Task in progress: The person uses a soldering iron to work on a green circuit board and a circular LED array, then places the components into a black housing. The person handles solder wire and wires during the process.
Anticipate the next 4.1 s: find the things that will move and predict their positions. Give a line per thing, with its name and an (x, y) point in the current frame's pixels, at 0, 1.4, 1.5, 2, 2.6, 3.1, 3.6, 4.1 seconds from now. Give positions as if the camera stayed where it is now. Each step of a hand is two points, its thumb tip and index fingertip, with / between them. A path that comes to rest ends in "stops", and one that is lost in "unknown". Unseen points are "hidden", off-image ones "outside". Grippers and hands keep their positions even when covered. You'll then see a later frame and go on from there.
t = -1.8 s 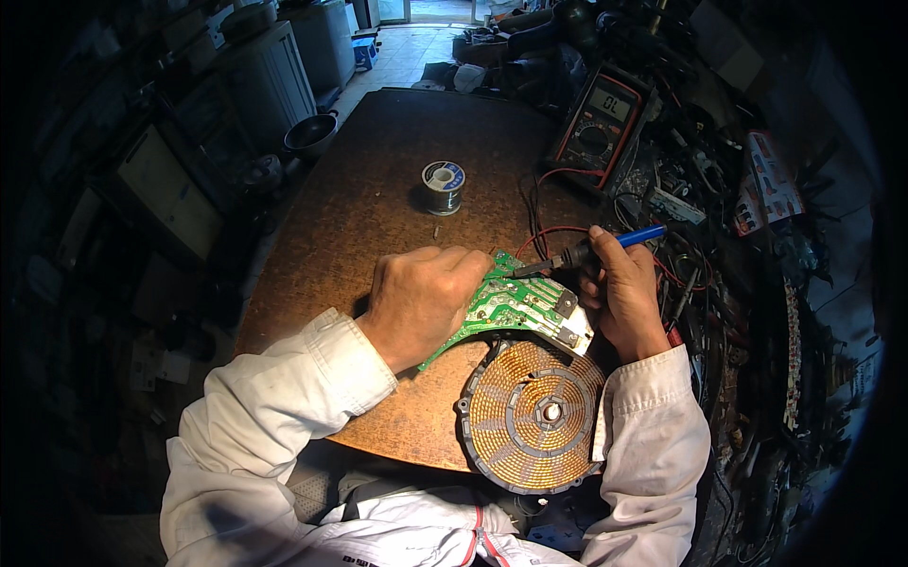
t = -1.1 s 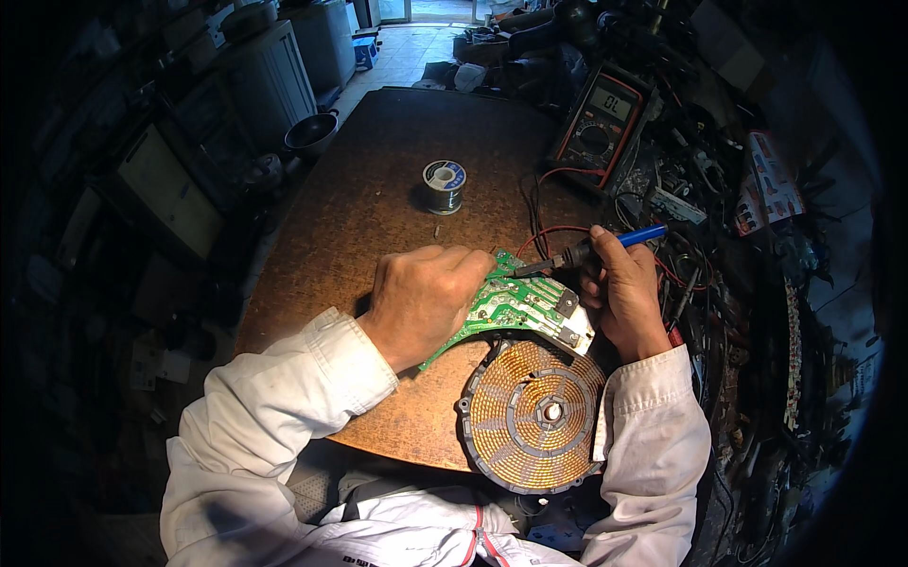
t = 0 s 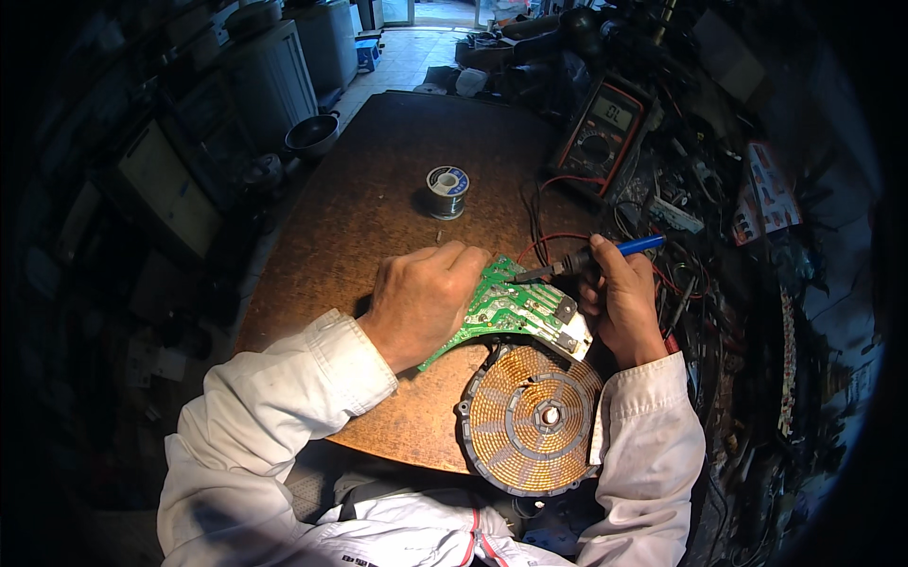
blue-handled soldering iron: (587, 261) (593, 274) (596, 276) (603, 277) (592, 283) stops
left hand: (470, 282)/(475, 264) (437, 261)/(428, 238) (457, 281)/(441, 237) (470, 346)/(451, 277) stops
right hand: (596, 235)/(599, 263) (615, 264)/(603, 264) (617, 270)/(605, 264) (625, 279)/(612, 262) (613, 288)/(604, 269) stops

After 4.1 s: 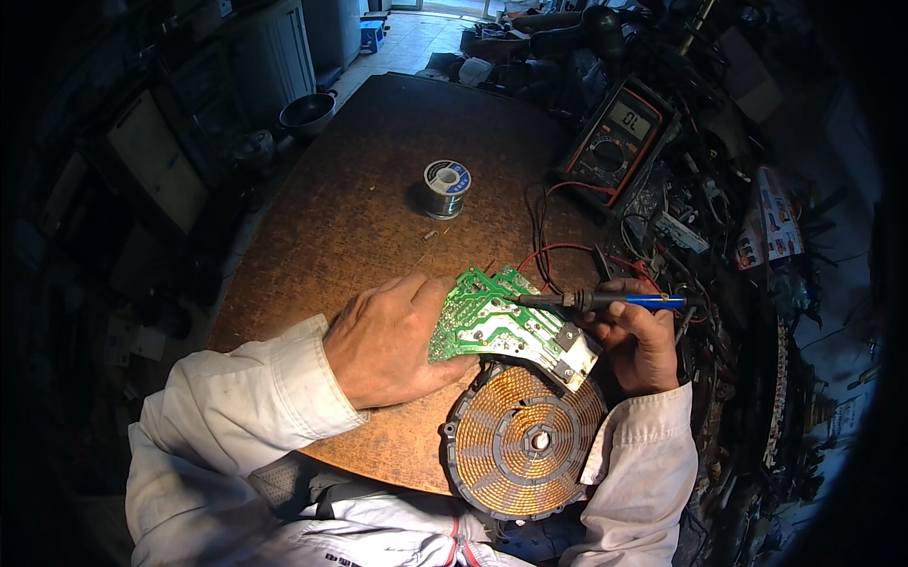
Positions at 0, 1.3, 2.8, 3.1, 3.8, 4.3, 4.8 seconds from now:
blue-handled soldering iron: (594, 301) (597, 298) (526, 385) (526, 385) (587, 353) (602, 273) (596, 278)
green circuit board: (505, 325) (508, 324) (503, 319) (499, 318) (489, 317) (500, 319) (484, 319)
right hand: (618, 307)/(607, 286) (621, 304)/(611, 281) (528, 413)/(526, 382) (527, 414)/(525, 382) (584, 369)/(590, 333) (631, 252)/(613, 267) (628, 257)/(606, 276)

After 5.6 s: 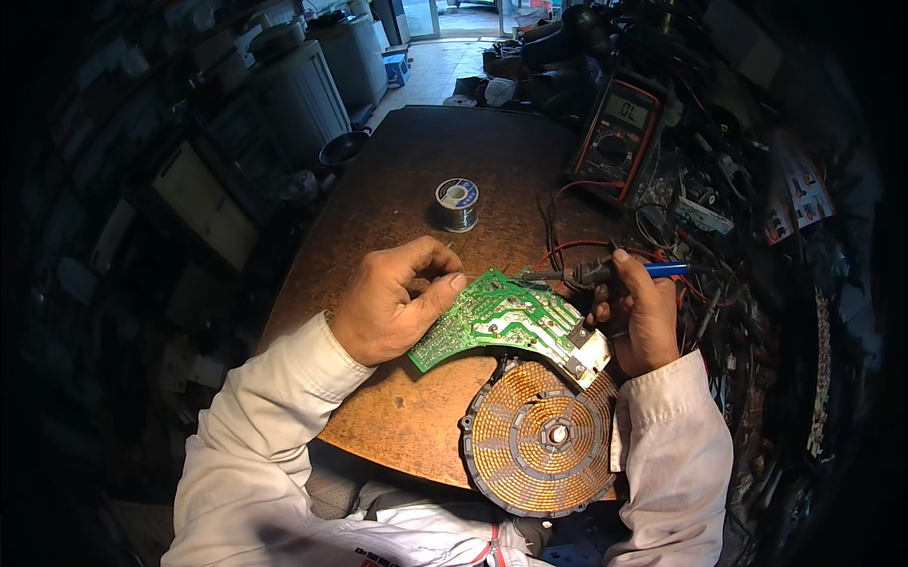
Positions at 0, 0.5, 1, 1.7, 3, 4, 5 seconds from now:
thin piece of solder wire: (478, 285) (482, 284) (481, 284) (480, 286) (481, 285) (482, 284) (471, 260)
left hand: (466, 284)/(455, 276) (457, 276)/(449, 267) (459, 278)/(452, 270) (461, 280)/(453, 271) (462, 279)/(455, 271) (463, 279)/(455, 271) (448, 259)/(441, 254)

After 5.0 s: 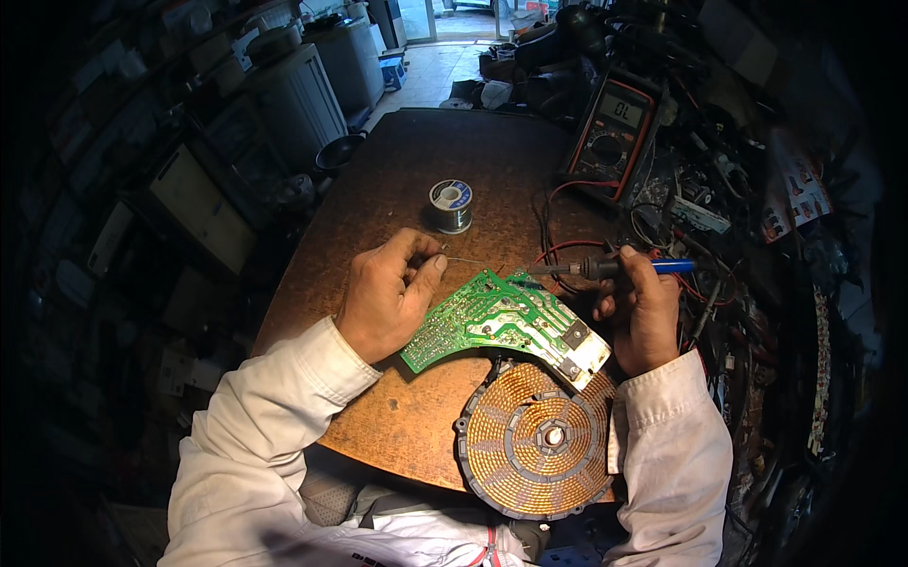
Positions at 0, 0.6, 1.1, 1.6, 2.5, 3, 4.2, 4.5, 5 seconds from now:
blue-handled soldering iron: (604, 268) (588, 277) stops
thin piece of solder wire: (465, 261) (471, 285) (472, 284) (471, 283) (471, 283) (471, 283) (473, 284) (467, 276) hidden
right hand: (627, 244)/(612, 267) (604, 251)/(600, 274) (604, 252)/(595, 274) (603, 253)/(597, 275) (602, 254)/(599, 275) (602, 255)/(598, 275) (600, 259)/(594, 279) (602, 252)/(599, 278) (605, 258)/(602, 279)

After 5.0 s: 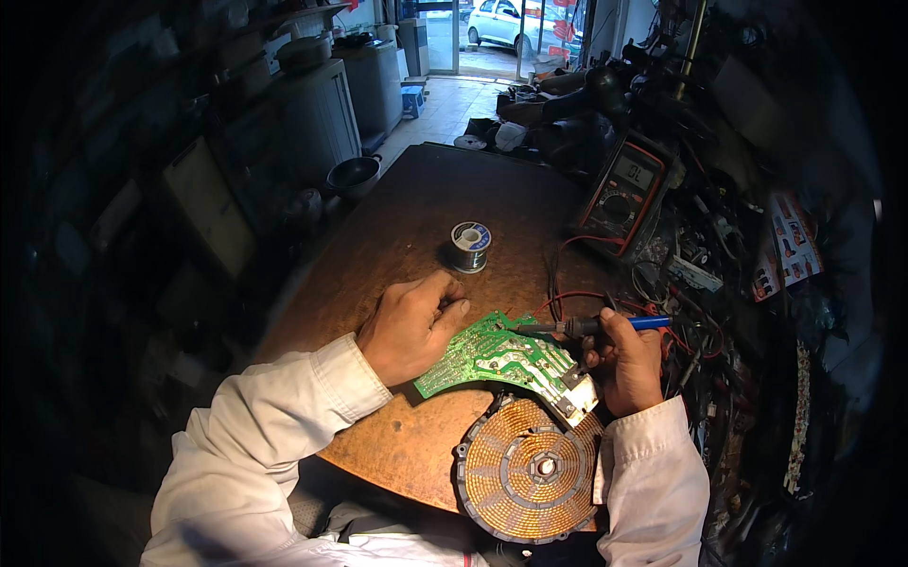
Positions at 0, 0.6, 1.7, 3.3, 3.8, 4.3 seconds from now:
blue-handled soldering iron: (590, 326) (594, 325) (626, 302) hidden hidden hidden
green circuit board: (508, 359) (508, 359) (508, 359) hidden (523, 335) (523, 347)
left hand: (464, 305)/(455, 297) (466, 306)/(456, 297) (426, 307)/(411, 298) unknown
right hand: (605, 308)/(601, 327) (615, 306)/(606, 324) (656, 287)/(633, 297) unknown

